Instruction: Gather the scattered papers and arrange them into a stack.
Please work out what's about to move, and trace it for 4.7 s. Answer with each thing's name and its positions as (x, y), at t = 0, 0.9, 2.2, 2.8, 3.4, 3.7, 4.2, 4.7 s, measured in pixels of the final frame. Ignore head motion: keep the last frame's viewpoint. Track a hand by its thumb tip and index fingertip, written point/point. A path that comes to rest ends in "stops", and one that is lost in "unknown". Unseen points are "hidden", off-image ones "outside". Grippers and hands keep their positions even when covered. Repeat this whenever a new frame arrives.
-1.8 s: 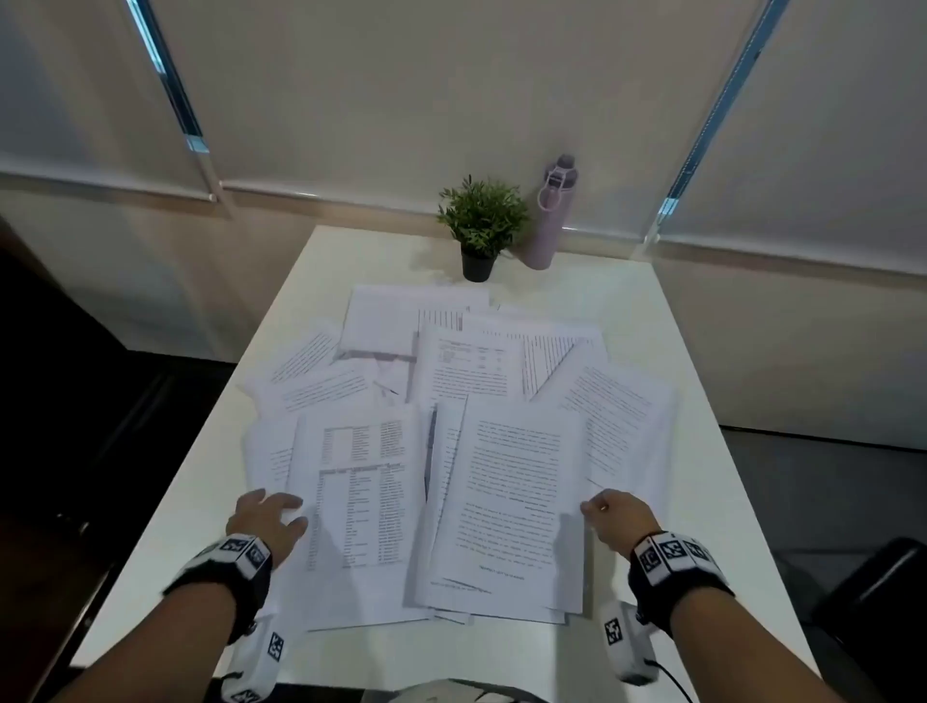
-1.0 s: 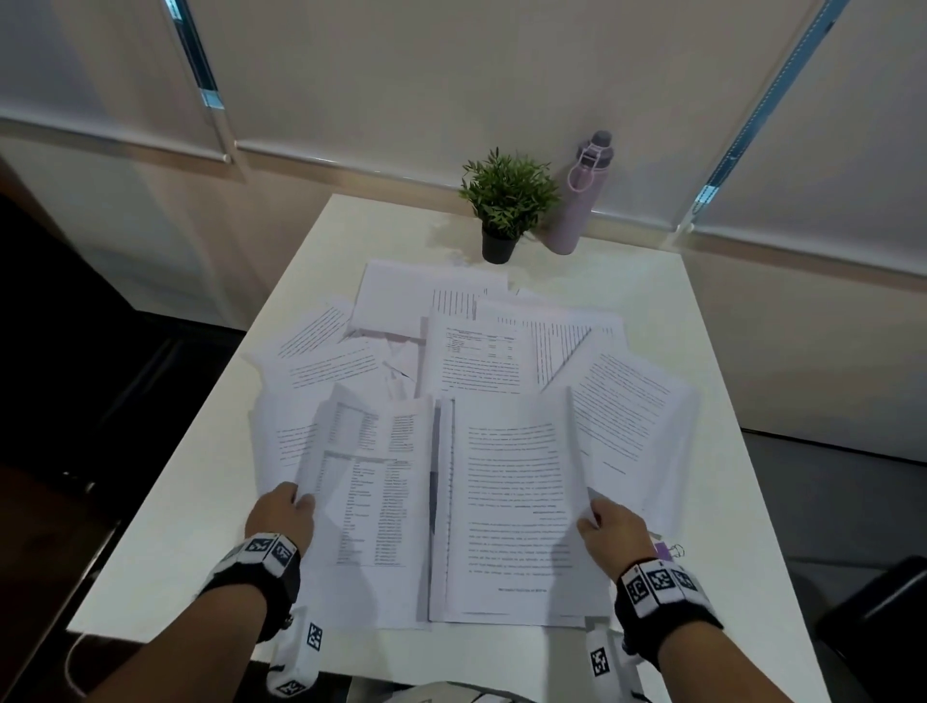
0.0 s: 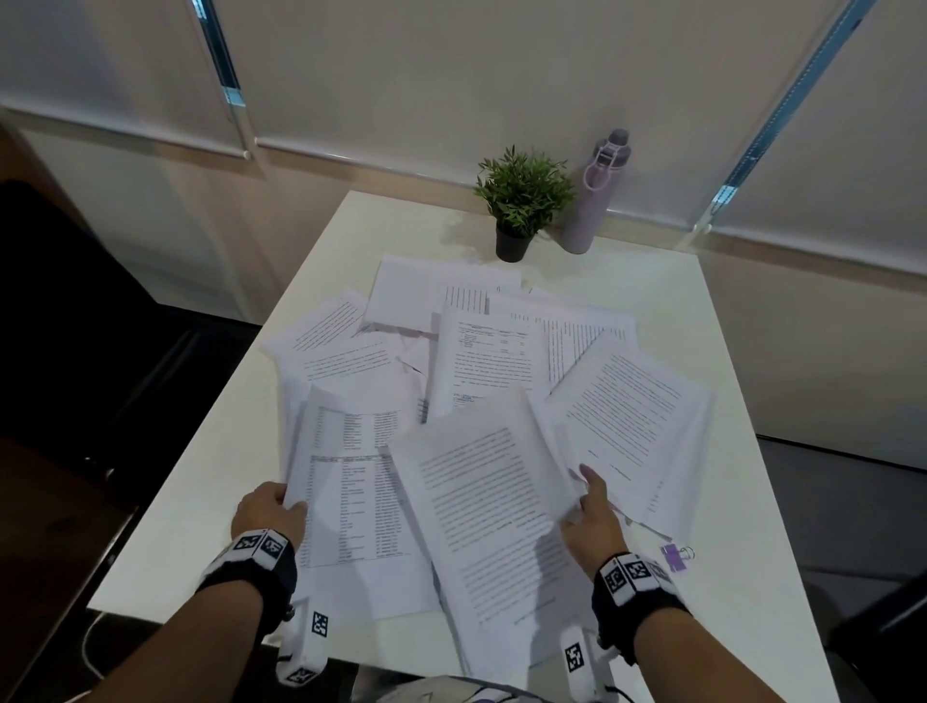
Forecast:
stack of printed papers: (492, 529) (612, 453) (614, 308) (502, 446) (433, 501) (399, 493) (350, 438) (284, 319)
papers with printed table: (359, 500) (447, 431) (386, 453) (366, 470) (336, 499) hidden hidden hidden
left hand: (303, 503)/(291, 497) (400, 430)/(391, 435) (326, 467)/(317, 451) (318, 481)/(306, 496) (325, 499)/(309, 485) (345, 507)/(322, 475) (283, 461)/(283, 449) (236, 391)/(223, 360)
right hand: (571, 519)/(568, 471) (672, 476)/(669, 479) (709, 363)/(702, 355) (570, 458)/(572, 468) (507, 492)/(522, 502) (481, 484)/(461, 484) (483, 506)/(469, 491) (539, 507)/(549, 467)

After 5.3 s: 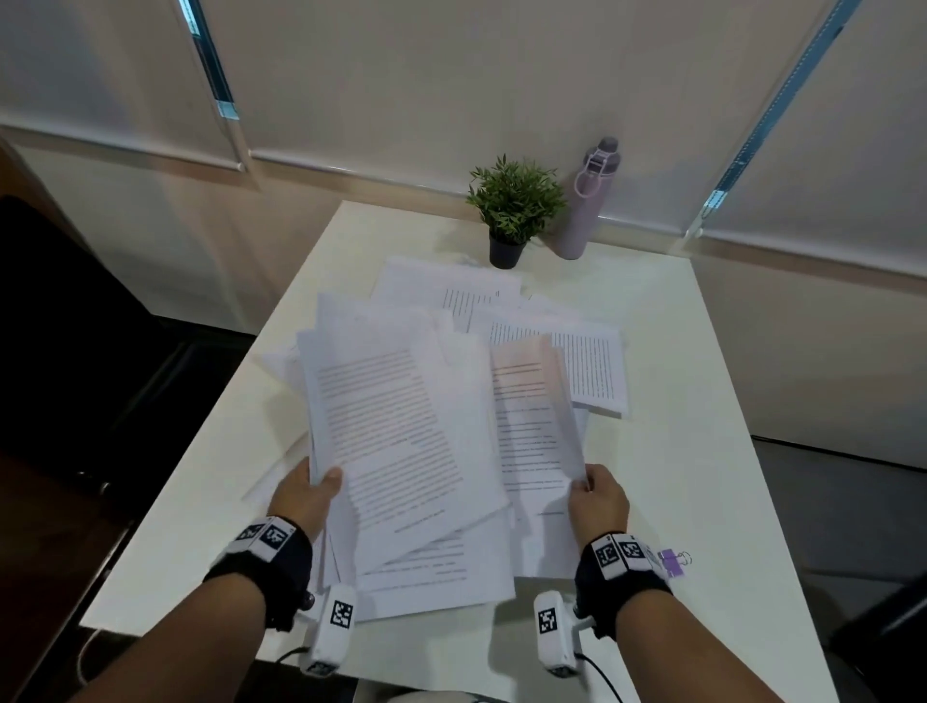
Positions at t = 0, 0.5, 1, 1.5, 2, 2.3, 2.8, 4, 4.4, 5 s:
stack of printed papers: (406, 449) (439, 500) (466, 509) (422, 509) (398, 452) (394, 419) (443, 391) (432, 418) (439, 428) (444, 419)
left hand: (337, 466)/(332, 455) (383, 499)/(366, 476) (324, 506)/(309, 463) (389, 522)/(365, 484) (312, 484)/(336, 447) (319, 461)/(334, 422) (385, 436)/(369, 418) (349, 333)/(350, 340) (377, 364)/(353, 354) (398, 438)/(393, 426)
right hand: (583, 484)/(572, 479) (512, 493)/(506, 502) (550, 533)/(541, 511) (491, 522)/(486, 505) (447, 526)/(462, 487) (451, 472)/(468, 431) (501, 431)/(508, 395) (498, 439)/(495, 407) (509, 446)/(511, 394) (481, 445)/(486, 411)

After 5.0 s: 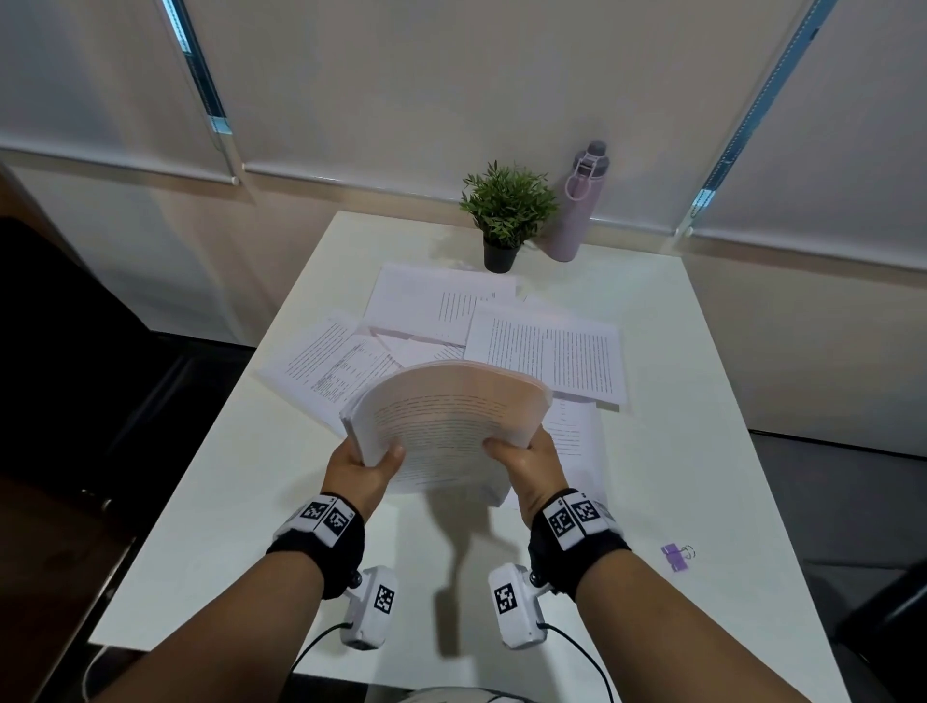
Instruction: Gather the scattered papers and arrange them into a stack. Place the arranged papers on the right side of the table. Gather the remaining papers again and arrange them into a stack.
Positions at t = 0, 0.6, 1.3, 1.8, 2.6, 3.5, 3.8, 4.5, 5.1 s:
stack of printed papers: (446, 423) (430, 398) (434, 403) (455, 402) (679, 437) stops
stack of printed papers: (485, 333) (485, 333) (485, 333) (485, 333) (485, 333) (476, 342) (450, 346) (394, 436) (388, 458)
left hand: (402, 443)/(396, 432) (388, 427)/(387, 415) (389, 436)/(388, 411) (412, 435)/(410, 412) (423, 464)/(416, 435) (362, 443)/(344, 406) (358, 458)/(361, 426) (301, 522)/(312, 520) (326, 452)/(329, 434)
right hand: (484, 447)/(488, 413) (486, 439)/(482, 416) (499, 432)/(487, 422) (526, 448)/(513, 438) (753, 509)/(744, 484) (536, 405)/(544, 376) (513, 418)/(511, 388) (442, 499)/(437, 463) (464, 413)/(456, 410)

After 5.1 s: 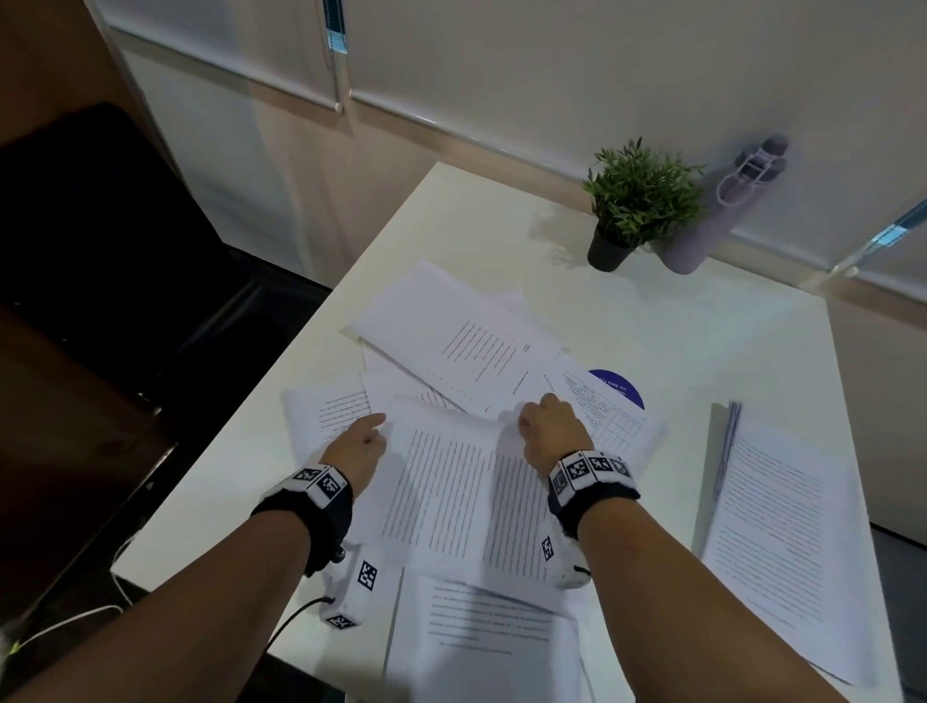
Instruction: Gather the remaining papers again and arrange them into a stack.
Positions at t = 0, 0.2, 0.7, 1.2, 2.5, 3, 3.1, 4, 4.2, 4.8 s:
stack of printed papers: (463, 493) (508, 446) (541, 451) (550, 510) (551, 616) (503, 526) (501, 520) (541, 500) (514, 475) (489, 515)
left hand: (379, 436)/(385, 415) (394, 436)/(373, 410) (406, 466)/(411, 435) (326, 513)/(327, 463) (378, 442)/(371, 422) (370, 466)/(378, 424) (390, 477)/(396, 436) (331, 496)/(318, 455) (318, 513)/(335, 467) (308, 489)/(332, 466)
right hand: (538, 431)/(528, 423) (620, 445)/(614, 437) (620, 475)/(653, 438) (704, 439)/(692, 420) (631, 592)/(633, 598) (589, 515)/(583, 498) (570, 507)/(569, 491) (603, 503)/(617, 494) (568, 485)/(584, 471) (584, 504)/(578, 484)

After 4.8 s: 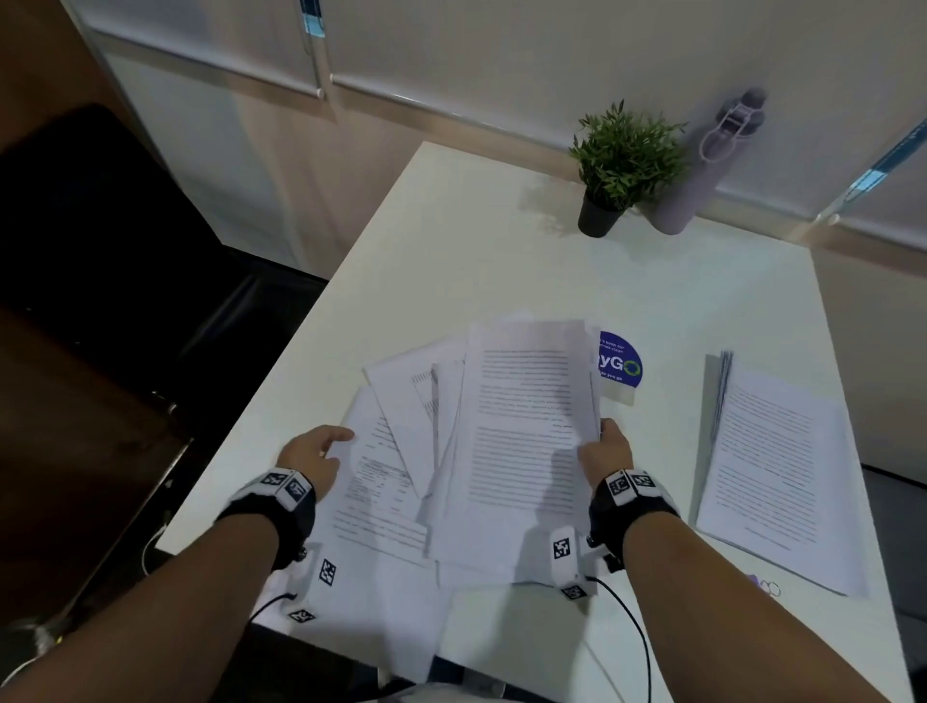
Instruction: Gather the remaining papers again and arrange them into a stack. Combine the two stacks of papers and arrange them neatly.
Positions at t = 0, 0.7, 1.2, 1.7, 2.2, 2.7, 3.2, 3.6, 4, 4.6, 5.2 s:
stack of printed papers: (507, 449) (559, 457) (559, 472) (526, 462) (470, 507) (505, 481) (588, 405) (581, 435) (575, 417) (570, 417) (550, 437)
left hand: (331, 459)/(351, 438) (431, 474)/(428, 457) (396, 417)/(397, 394) (373, 481)/(384, 438) (357, 476)/(359, 468) (450, 469)/(441, 424) (508, 414)/(501, 395) (541, 405)/(534, 382) (495, 459)/(510, 397) (496, 403)/(506, 380) (493, 436)/(492, 417)
right hand: (590, 453)/(583, 436) (633, 476)/(632, 455) (635, 473)/(628, 434) (596, 478)/(598, 460) (552, 512)/(546, 497) (572, 498)/(580, 480) (646, 442)/(685, 391) (711, 422)/(694, 355) (653, 466)/(680, 390) (650, 424)/(649, 398) (832, 562)/(875, 552)

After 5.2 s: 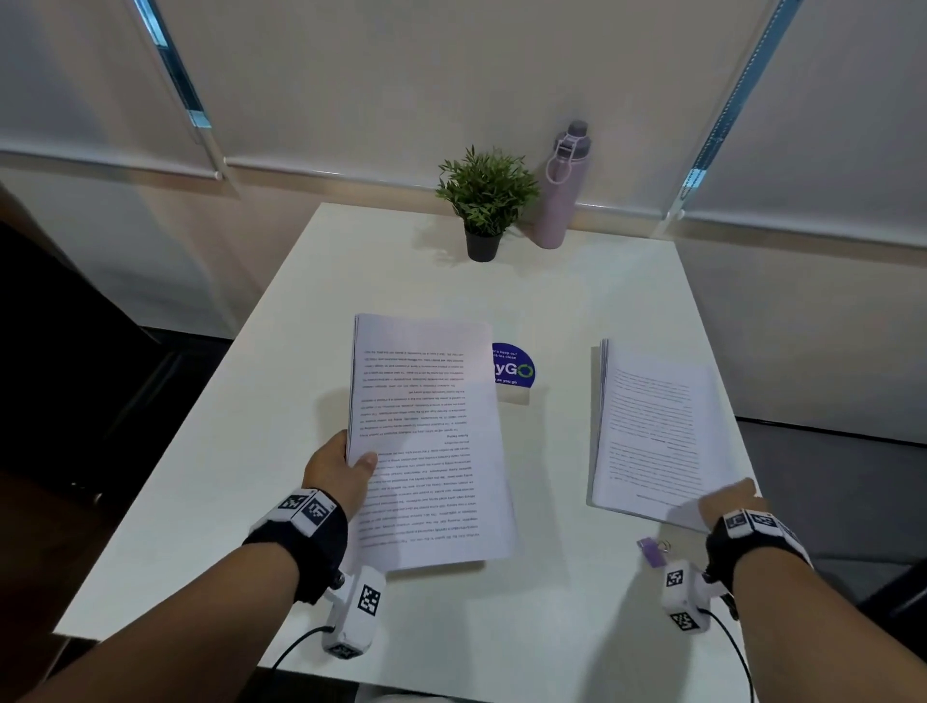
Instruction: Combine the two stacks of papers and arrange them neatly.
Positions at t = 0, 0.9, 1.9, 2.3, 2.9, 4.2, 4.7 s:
stack of printed papers: (427, 442) (399, 492) (411, 432) (387, 426) (411, 407) (408, 418) (410, 529)
left hand: (370, 451)/(372, 434) (353, 494)/(347, 503) (351, 442)/(340, 426) (347, 415)/(336, 391) (345, 415)/(348, 388) (355, 406)/(356, 403) (363, 484)/(367, 467)
right hand: (712, 509)/(748, 493) (488, 535)/(479, 499) (473, 443)/(469, 396) (486, 399)/(474, 333) (333, 418)/(307, 348) (482, 399)/(481, 389) (636, 515)/(640, 499)

